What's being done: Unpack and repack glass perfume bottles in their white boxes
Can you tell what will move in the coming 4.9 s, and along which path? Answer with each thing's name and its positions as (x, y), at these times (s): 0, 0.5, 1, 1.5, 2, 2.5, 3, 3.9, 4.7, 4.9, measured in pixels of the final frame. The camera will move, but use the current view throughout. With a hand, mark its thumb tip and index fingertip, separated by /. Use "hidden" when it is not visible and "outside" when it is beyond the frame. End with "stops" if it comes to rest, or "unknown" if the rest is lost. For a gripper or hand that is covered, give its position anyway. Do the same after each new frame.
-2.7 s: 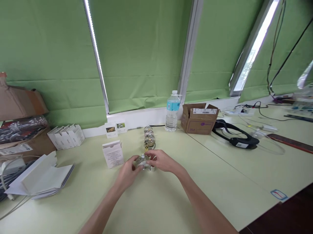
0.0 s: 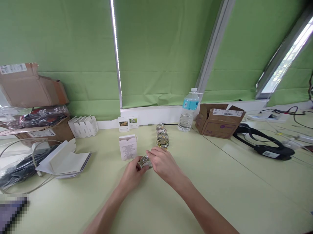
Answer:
right hand: (151, 158)/(146, 154) (149, 157)/(147, 156) (149, 156)/(148, 159) (149, 156)/(149, 159) (150, 157)/(146, 155) (149, 156)/(146, 155) (149, 156)/(146, 155) (149, 154)/(149, 161) stops

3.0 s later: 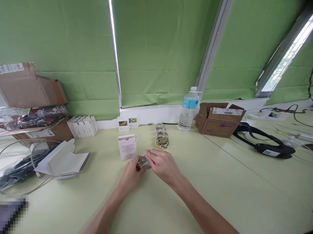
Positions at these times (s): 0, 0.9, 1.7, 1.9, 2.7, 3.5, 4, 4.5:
right hand: (148, 156)/(145, 154) (149, 154)/(148, 160) (150, 154)/(149, 161) (149, 154)/(148, 159) (149, 154)/(147, 157) (145, 157)/(148, 154) (145, 157)/(147, 154) (163, 144)/(160, 146)

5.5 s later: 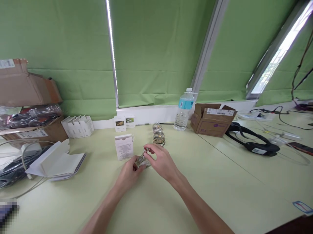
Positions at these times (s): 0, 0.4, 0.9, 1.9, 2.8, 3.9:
round glass perfume bottle: (142, 161) (142, 161) (142, 161) (144, 163) (143, 153) (142, 158)
small clear perfume cap: (146, 151) (144, 152) (145, 153) (147, 154) (153, 151) (146, 159)
white perfume box with green picture: (124, 147) (124, 147) (124, 147) (126, 147) (140, 157) (142, 156)
left hand: (145, 165)/(143, 163) (144, 165)/(143, 163) (145, 165)/(143, 160) (121, 149)/(123, 148) (135, 158)/(136, 149) (136, 163)/(140, 153)
right hand: (148, 153)/(143, 149) (146, 152)/(143, 157) (145, 162)/(144, 155) (146, 163)/(150, 162) (149, 157)/(146, 150) (143, 163)/(140, 157)

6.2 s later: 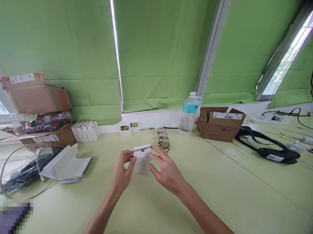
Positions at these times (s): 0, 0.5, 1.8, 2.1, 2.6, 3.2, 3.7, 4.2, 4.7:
left hand: (135, 158)/(134, 155) (139, 163)/(139, 154) (137, 157)/(139, 152) (136, 156)/(139, 153) (138, 161)/(140, 156) (140, 162)/(139, 155) (140, 162)/(140, 154) (137, 159)/(140, 159) (141, 170)/(141, 158)
right hand: (150, 164)/(146, 154) (149, 168)/(145, 151) (150, 153)/(145, 150) (151, 154)/(145, 150) (149, 157)/(146, 151) (147, 168)/(150, 159) (145, 176)/(151, 161) (142, 175)/(149, 159) (145, 172)/(144, 163)

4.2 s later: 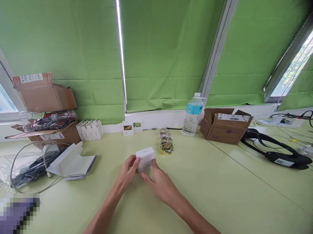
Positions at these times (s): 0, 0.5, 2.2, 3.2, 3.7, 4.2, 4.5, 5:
white perfume box with green picture: (145, 159) (145, 163) hidden (137, 128) stops
white perfume box with printed text: (100, 129) (100, 129) (100, 129) (95, 128) (101, 130) (133, 146) (137, 148) (138, 149)
left hand: (140, 159)/(143, 159) (144, 170)/(144, 158) (131, 155)/(133, 160) unknown
right hand: (145, 174)/(151, 159) (147, 172)/(146, 163) unknown

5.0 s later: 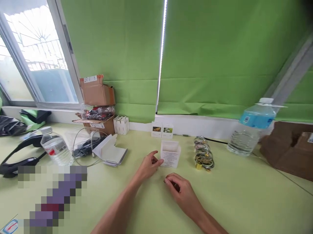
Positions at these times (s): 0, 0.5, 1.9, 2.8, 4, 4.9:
white folded cardboard insert: (112, 151) (112, 151) (113, 152) (132, 151) (160, 175) (190, 156)
left hand: (162, 160)/(159, 152) (130, 147)/(132, 146) (108, 149)/(111, 143) (122, 145)/(120, 135) (155, 166)/(154, 158) (172, 156)/(170, 147)
right hand: (166, 180)/(165, 187) (165, 183)/(163, 189) (163, 183)/(163, 190) (164, 181)/(161, 185) (170, 178)/(164, 172) (201, 159)/(194, 159)

